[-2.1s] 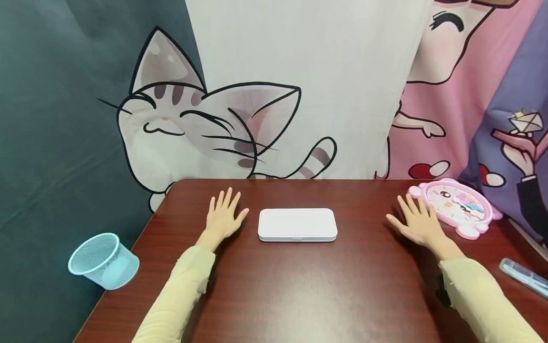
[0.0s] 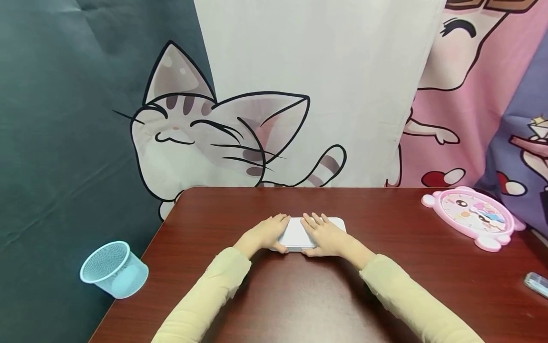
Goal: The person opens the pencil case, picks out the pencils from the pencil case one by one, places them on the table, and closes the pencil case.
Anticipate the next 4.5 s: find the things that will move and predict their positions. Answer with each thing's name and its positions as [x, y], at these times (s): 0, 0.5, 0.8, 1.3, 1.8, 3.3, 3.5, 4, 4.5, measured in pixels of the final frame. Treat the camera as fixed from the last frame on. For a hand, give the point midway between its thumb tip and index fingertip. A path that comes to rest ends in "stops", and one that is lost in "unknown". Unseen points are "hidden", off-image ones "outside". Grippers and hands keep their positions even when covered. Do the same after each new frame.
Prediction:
left hand: [289, 234] [289, 234] [289, 235] [287, 235] [274, 228] [277, 221] [278, 222] stops
right hand: [302, 236] [306, 242] [306, 244] [320, 242] [344, 227] [332, 225] [328, 228] [326, 228] [333, 223]

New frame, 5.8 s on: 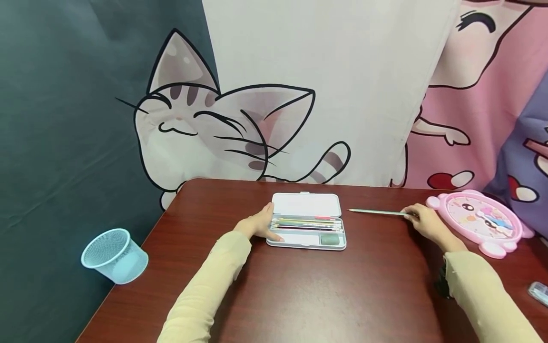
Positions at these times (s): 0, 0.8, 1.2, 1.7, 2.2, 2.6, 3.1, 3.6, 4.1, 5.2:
light teal pencil: hidden hidden hidden hidden hidden [300, 223] [307, 218] [350, 216] [378, 214] [380, 214]
right hand: [406, 216] [400, 217] [390, 213] [330, 218] [320, 227] [320, 224] [331, 221] [365, 220] [395, 221] [396, 219]

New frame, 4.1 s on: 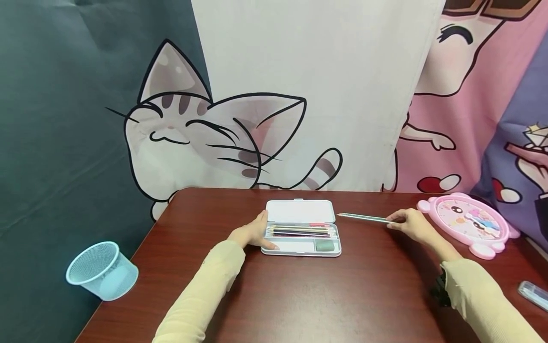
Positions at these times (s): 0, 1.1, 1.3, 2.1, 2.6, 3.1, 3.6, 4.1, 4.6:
dark green pencil: hidden hidden hidden [302, 228] [301, 229] [303, 224] [340, 220] [375, 220] [376, 225]
right hand: [388, 225] [389, 223] [382, 221] [315, 231] [314, 233] [319, 226] [350, 224] [387, 223] [391, 229]

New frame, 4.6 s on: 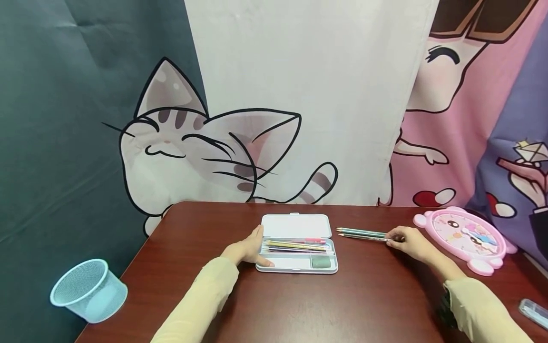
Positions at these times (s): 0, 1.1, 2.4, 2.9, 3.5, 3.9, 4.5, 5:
yellow pencil: [296, 248] [296, 248] [295, 249] [300, 246] [323, 238] [344, 236] [369, 238] [376, 244]
right hand: [388, 243] [360, 238] [312, 254] [317, 247] [340, 241] [362, 240] [389, 244] [394, 248]

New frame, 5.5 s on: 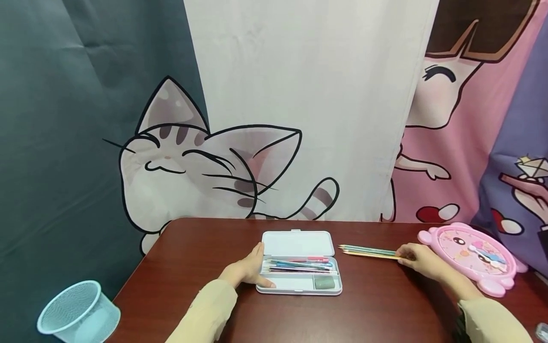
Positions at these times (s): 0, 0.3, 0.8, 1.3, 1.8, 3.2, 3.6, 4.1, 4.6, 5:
dark green pencil: hidden hidden hidden [299, 264] [297, 260] [356, 247] [378, 249] [379, 255] stops
right hand: [399, 261] [398, 264] [367, 254] [317, 264] [316, 264] [372, 250] [399, 254] [398, 259] [397, 259] [381, 254]

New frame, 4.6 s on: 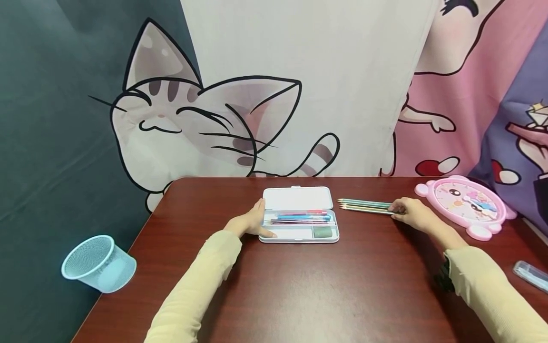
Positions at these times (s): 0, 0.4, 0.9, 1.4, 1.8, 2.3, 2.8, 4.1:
pink striped pencil: [301, 223] [301, 223] [301, 223] [301, 223] [300, 223] [299, 224] [306, 218] [376, 214]
right hand: [393, 216] [378, 211] [324, 219] [320, 226] [320, 226] [320, 227] [321, 216] [399, 216]

